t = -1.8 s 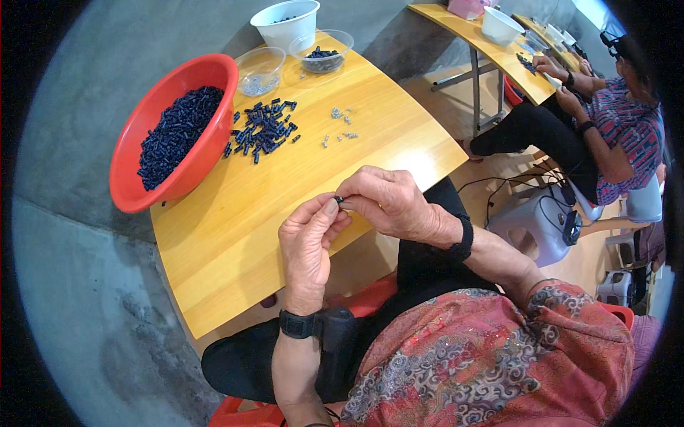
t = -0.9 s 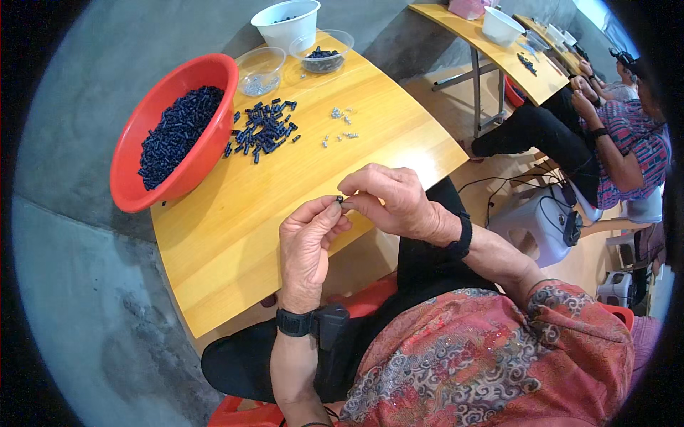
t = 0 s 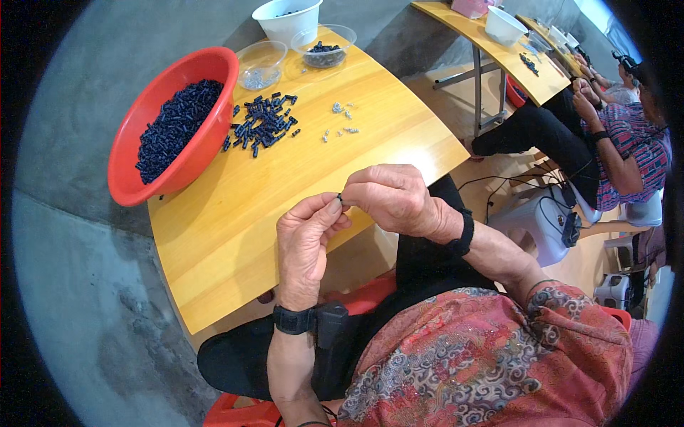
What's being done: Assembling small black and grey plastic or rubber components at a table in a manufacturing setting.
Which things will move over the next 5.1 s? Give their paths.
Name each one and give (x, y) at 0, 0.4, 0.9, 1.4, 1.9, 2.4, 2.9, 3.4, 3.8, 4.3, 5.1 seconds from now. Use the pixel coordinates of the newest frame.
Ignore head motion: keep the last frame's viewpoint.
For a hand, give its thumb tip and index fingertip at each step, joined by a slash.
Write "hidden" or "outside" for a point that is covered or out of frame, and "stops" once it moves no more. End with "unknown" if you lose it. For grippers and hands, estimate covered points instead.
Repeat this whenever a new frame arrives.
small black plastic sleeve: (339, 197) (338, 200) (334, 198) (321, 194) (324, 193) (328, 194) (328, 194) (328, 194) (327, 195) (318, 193) (314, 191)
tiny grey insert: hidden hidden hidden hidden hidden hidden hidden hidden hidden (291, 147) (310, 179)
left hand: (332, 204)/(336, 196) (332, 205)/(335, 197) (331, 203)/(335, 195) (315, 200)/(319, 192) (317, 200)/(321, 191) (324, 200)/(327, 192) unknown
right hand: (359, 203)/(354, 197) (358, 206)/(353, 200) (352, 202)/(349, 196) (309, 137)/(306, 133) (327, 127)/(324, 125) (331, 136)/(333, 133) (318, 132)/(313, 126) (302, 132)/(301, 128) (304, 133)/(307, 129) (300, 141)/(296, 137) (315, 170)/(311, 173)

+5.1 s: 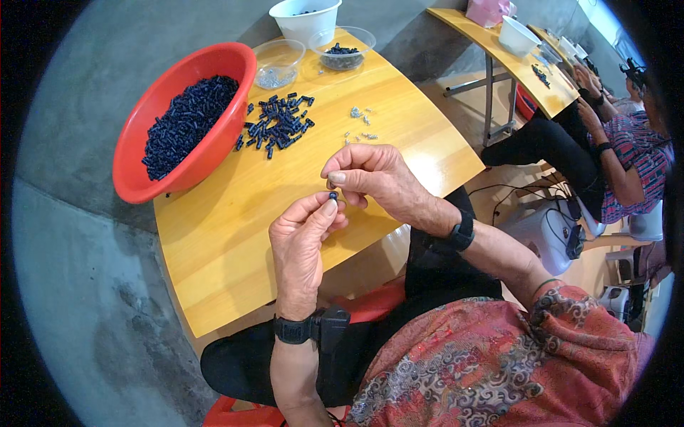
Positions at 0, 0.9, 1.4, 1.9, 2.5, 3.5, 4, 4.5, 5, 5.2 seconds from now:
small black plastic sleeve: (332, 196) (335, 195) (337, 198) (353, 206) (375, 216) (384, 219) hidden hidden hidden hidden
left hand: (329, 204)/(330, 194) (330, 203)/(332, 194) (332, 204)/(333, 195) (348, 219)/(349, 206) (370, 226)/(363, 215) (377, 229)/(376, 220) (379, 241)/(378, 228) (368, 249)/(367, 237) (360, 256)/(367, 244) (365, 250)/(373, 243)
right hand: (334, 175)/(330, 178) (339, 182)/(335, 182) (337, 189)/(340, 191) (356, 211)/(357, 206) (380, 197)/(372, 205) (383, 199)/(383, 209) (391, 228)/(389, 222) (392, 261)/(401, 237) (384, 255)/(392, 238) (387, 251)/(392, 234)

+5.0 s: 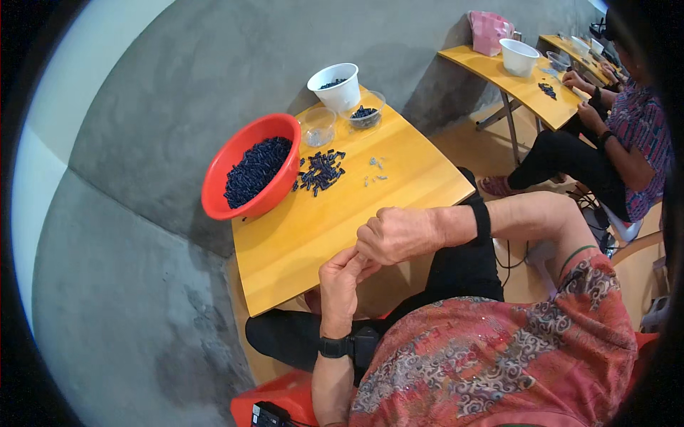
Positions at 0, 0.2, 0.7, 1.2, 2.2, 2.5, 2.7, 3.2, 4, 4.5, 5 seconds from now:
clear plastic bowl: (363, 110) (363, 110) (363, 110) (363, 110) (363, 110) (363, 110) (363, 110) (363, 110) (363, 110) (367, 112) (375, 93)
left hand: (363, 253)/(370, 246) (367, 250)/(376, 247) (372, 252)/(380, 248) (365, 251)/(373, 246) (385, 266)/(393, 260) (380, 253)/(389, 250) (370, 239)/(379, 238) (371, 225)/(378, 224) (329, 190)/(327, 182) (325, 187)/(327, 185) (324, 190)/(327, 188)
right hand: (377, 252)/(380, 239) (381, 250)/(383, 238) (385, 252)/(386, 242) (377, 253)/(379, 240) (395, 270)/(398, 255) (389, 258)/(394, 244) (378, 247)/(383, 234) (383, 226)/(382, 212) (366, 109)/(359, 101) (381, 101)/(390, 106) (389, 85)/(388, 87)

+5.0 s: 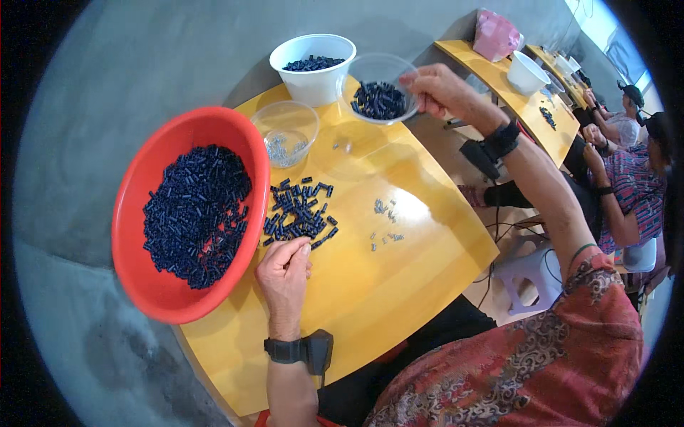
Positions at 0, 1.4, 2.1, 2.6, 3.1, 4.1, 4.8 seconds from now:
clear plastic bowl: (381, 90) (359, 104) (369, 132) (363, 142) stops
left hand: (305, 247)/(308, 242) (304, 251)/(306, 246) (299, 245)/(297, 236) (309, 251)/(305, 238) (310, 250)/(306, 239) (337, 250)/(336, 247) (311, 245)/(312, 238)
right hand: (410, 86)/(401, 85) (395, 97)/(382, 87) (402, 130)/(396, 124) (395, 130)/(389, 138) (398, 185)/(394, 186) (350, 224)/(344, 218) (363, 211)/(359, 204)

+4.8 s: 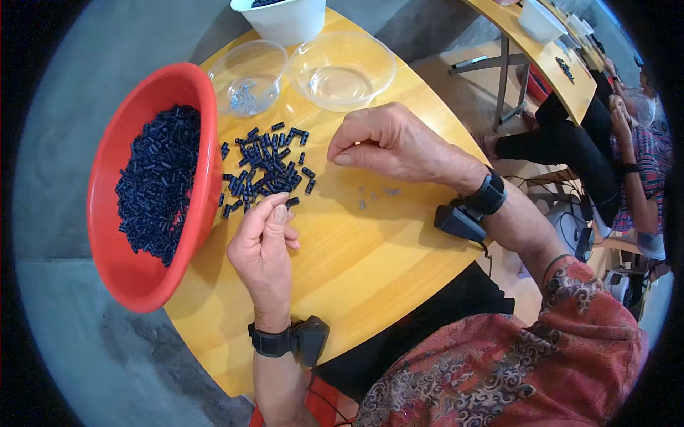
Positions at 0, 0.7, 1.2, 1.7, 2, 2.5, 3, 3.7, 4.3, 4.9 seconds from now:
small black plastic sleeve: hidden (319, 217) (308, 217) (295, 217) (312, 217) (318, 211) (323, 213) (330, 215) stops
left hand: (282, 208)/(284, 200) (313, 217)/(312, 201) (306, 222)/(308, 208) (293, 219)/(296, 212) (312, 221)/(311, 212) (315, 220)/(311, 207) (331, 222)/(326, 218) (320, 222)/(320, 222) (318, 224)/(316, 221) (289, 215)/(286, 201)
right hand: (344, 161)/(339, 153) (330, 220)/(319, 213) (328, 189)/(317, 178) (332, 179)/(322, 173) (353, 196)/(342, 187) (360, 200)/(361, 193) (349, 217)/(346, 208) (345, 212)/(338, 205) (347, 211)/(345, 206) (347, 175)/(353, 169)

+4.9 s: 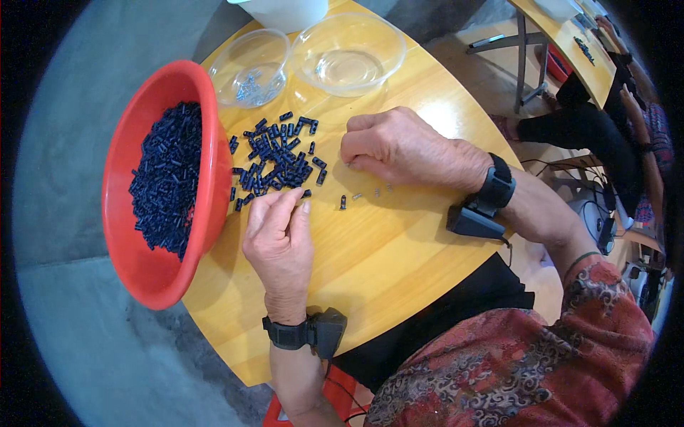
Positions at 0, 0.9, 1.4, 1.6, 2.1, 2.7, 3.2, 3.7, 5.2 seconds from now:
small black plastic sleeve: (306, 194) (314, 206) (317, 206) (304, 205) (314, 201) (326, 197) (334, 202) (324, 206) (287, 197)
left hand: (299, 206)/(296, 193) (307, 205)/(312, 196) (318, 212)/(317, 196) (305, 209)/(302, 194) (307, 211)/(308, 191) (322, 209)/(318, 191) (329, 206)/(327, 193) (324, 212)/(326, 199) (290, 204)/(285, 192)
right hand: (357, 163)/(363, 157) (353, 174)/(356, 164) (339, 169)/(330, 161) (334, 187)/(332, 184) (328, 191)/(325, 196) (327, 181)/(329, 190) (330, 194)/(332, 193) (338, 211)/(325, 204) (340, 179)/(333, 171)

